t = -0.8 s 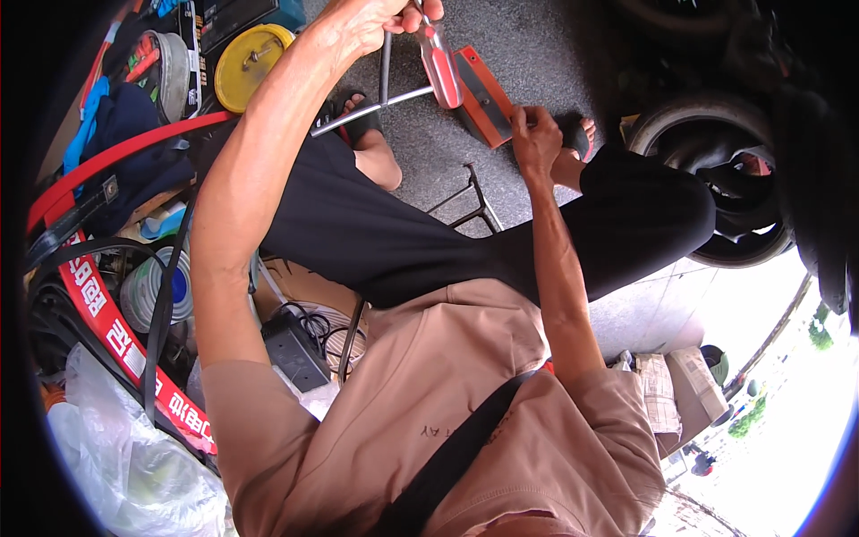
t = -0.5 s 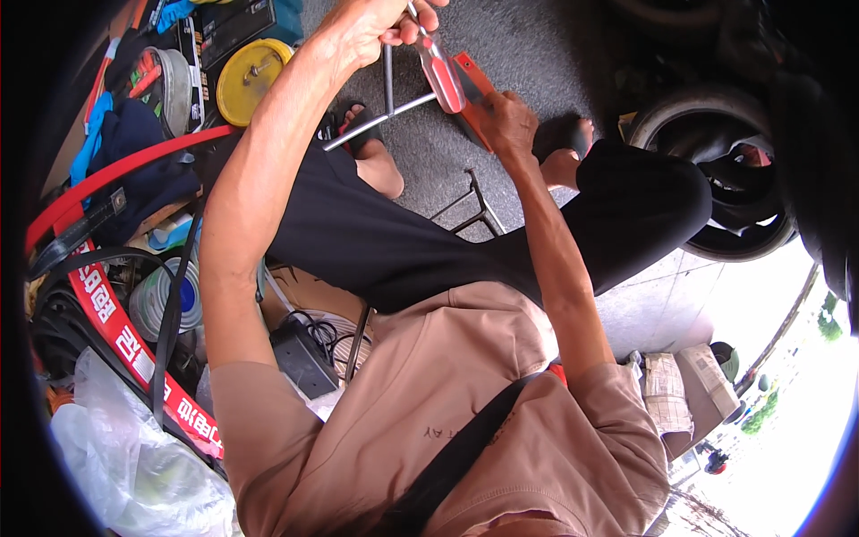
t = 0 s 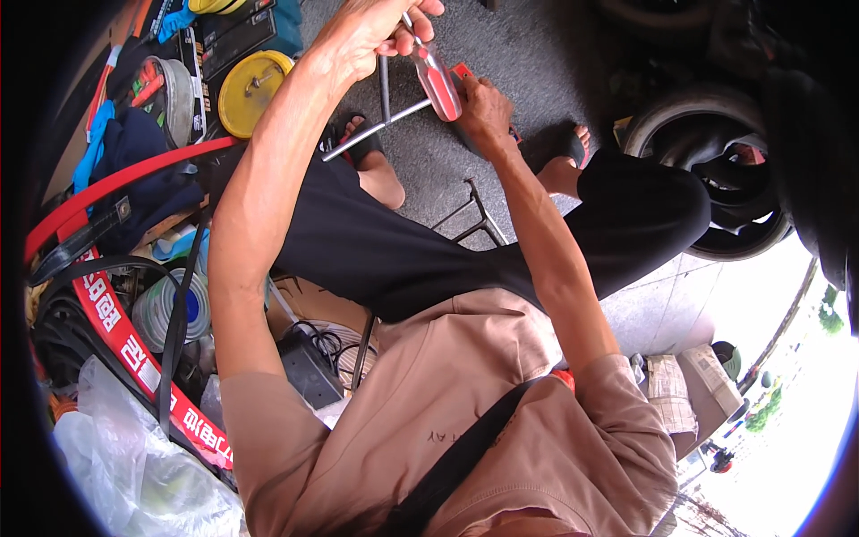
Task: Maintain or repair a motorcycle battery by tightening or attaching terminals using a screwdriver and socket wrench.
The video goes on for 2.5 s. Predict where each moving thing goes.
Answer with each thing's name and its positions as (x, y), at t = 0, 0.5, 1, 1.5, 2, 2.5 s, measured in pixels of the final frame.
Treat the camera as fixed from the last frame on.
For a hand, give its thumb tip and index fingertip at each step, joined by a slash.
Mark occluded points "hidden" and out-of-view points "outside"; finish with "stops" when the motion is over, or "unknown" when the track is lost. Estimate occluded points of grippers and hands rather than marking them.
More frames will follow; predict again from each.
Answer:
red-handled screwdriver and T-handle socket wrench: (405, 56) (404, 63) (387, 58) (375, 67) (406, 74) (413, 70)
left hand: outside/(429, 14) outside/(433, 32) (398, 4)/(412, 38) (395, 4)/(406, 39) (461, 48)/(455, 60) (474, 61)/(470, 65)
right hand: (443, 94)/(463, 88) (490, 129)/(498, 133) (485, 122)/(491, 123) (487, 120)/(492, 122) (489, 51)/(482, 68) (497, 55)/(484, 49)

